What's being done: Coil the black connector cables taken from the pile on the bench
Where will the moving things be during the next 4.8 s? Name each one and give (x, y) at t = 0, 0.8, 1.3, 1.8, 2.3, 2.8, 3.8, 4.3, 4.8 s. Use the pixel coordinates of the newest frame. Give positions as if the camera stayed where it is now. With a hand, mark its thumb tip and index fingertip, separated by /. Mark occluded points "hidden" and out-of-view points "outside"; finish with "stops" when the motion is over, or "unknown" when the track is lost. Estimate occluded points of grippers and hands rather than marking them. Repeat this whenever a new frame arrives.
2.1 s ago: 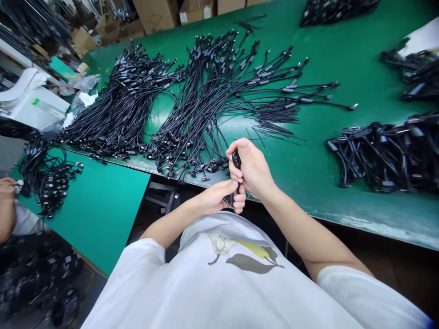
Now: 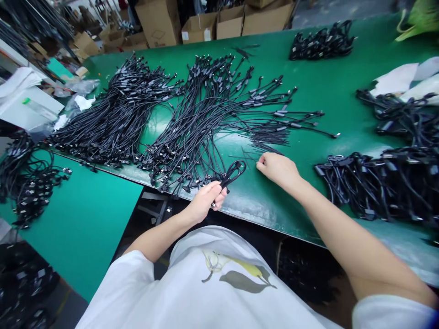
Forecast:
black connector cable: (229, 176) (236, 178) (244, 191) (230, 172) (225, 195) (236, 194) (251, 203) (263, 199) (260, 195)
black twist tie: (257, 162) hidden hidden hidden hidden hidden hidden (275, 200) (272, 196)
left hand: (226, 184)/(223, 194) (228, 182)/(234, 179) (242, 199)/(228, 198) unknown
right hand: (256, 161)/(263, 165) (236, 189)/(233, 192) (228, 200)/(237, 197) (234, 172)/(233, 174) (230, 190)/(232, 195) (244, 195)/(243, 198) (265, 177)/(255, 181) (289, 167)/(271, 171) (285, 165)/(268, 169)

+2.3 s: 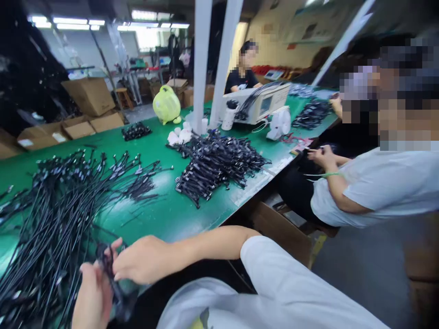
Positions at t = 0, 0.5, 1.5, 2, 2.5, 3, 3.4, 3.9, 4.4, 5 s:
black connector cable: (114, 279) (129, 264) (140, 261) (143, 250) (139, 249) (139, 251) (139, 248) (127, 245) (110, 268) (119, 269)
black twist tie: hidden hidden hidden (149, 243) (146, 242) (146, 245) (143, 244) (128, 241) hidden hidden
left hand: (105, 247)/(126, 240) (125, 266)/(128, 253) (133, 276)/(147, 267) (135, 293)/(144, 269) (136, 288)/(140, 267) (130, 286)/(142, 268) (135, 283)/(138, 272) (129, 268)/(130, 266) (106, 261)/(114, 249) (89, 266)/(116, 241)
right hand: (118, 267)/(125, 269) (134, 259)/(141, 260) (131, 234)/(135, 239) (143, 213)/(141, 222) (138, 215)/(138, 222) (138, 220)/(138, 228) (135, 214)/(138, 222) (130, 233)/(129, 229) (118, 277)/(117, 261) (129, 272)/(130, 261)

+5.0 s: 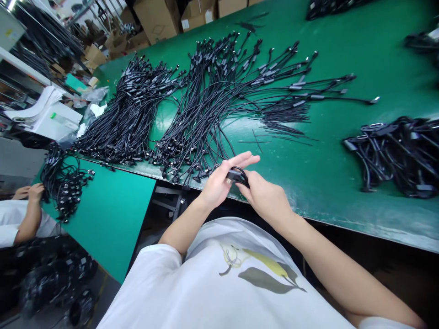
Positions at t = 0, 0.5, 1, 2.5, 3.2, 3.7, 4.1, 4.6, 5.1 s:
black connector cable: (236, 176) (243, 173) (289, 185) hidden hidden hidden hidden hidden hidden
black connector cable: hidden hidden hidden hidden (177, 54) outside (174, 52) (208, 134) (203, 145)
left hand: (227, 157)/(249, 153) (246, 178)/(250, 155) (255, 168)/(255, 152) (195, 166)/(196, 165) (153, 104)/(160, 103) (143, 104)/(150, 110) (142, 111)/(148, 118) (177, 145)/(195, 152) (175, 133)/(191, 136)
right hand: (238, 183)/(238, 176) (245, 174)/(249, 170) (253, 173)/(245, 175) (284, 139)/(271, 130) (200, 7)/(221, 5) outside unknown

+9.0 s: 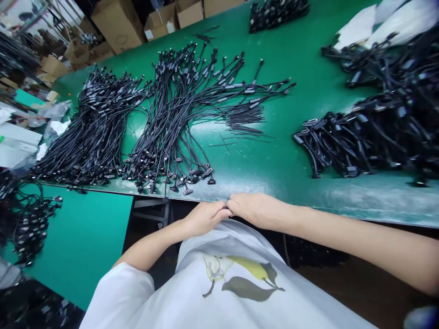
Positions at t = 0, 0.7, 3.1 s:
black connector cable: (227, 207) (226, 191) (198, 185)
left hand: (230, 209)/(225, 218) (216, 198)/(214, 206) (187, 162)/(219, 174)
right hand: (229, 209)/(235, 212) (228, 175)/(231, 180) (197, 185)/(202, 190)

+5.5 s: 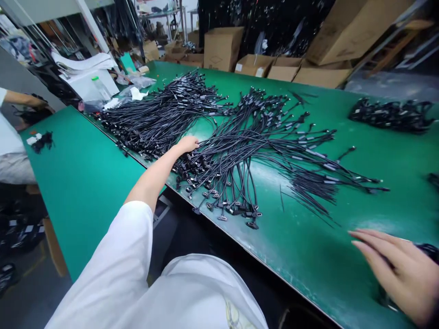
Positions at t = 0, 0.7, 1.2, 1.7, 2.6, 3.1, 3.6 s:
black connector cable: hidden (271, 94) (296, 140) (309, 299) (270, 235) (267, 281) (260, 276)
left hand: (199, 145)/(197, 146) (184, 134)/(183, 141) (218, 155)/(220, 163) (258, 304)/(255, 305) (224, 198)/(236, 206) (272, 311)/(257, 305) (259, 278)/(247, 277)
right hand: (349, 239)/(339, 233) (378, 32)/(380, 44) unknown

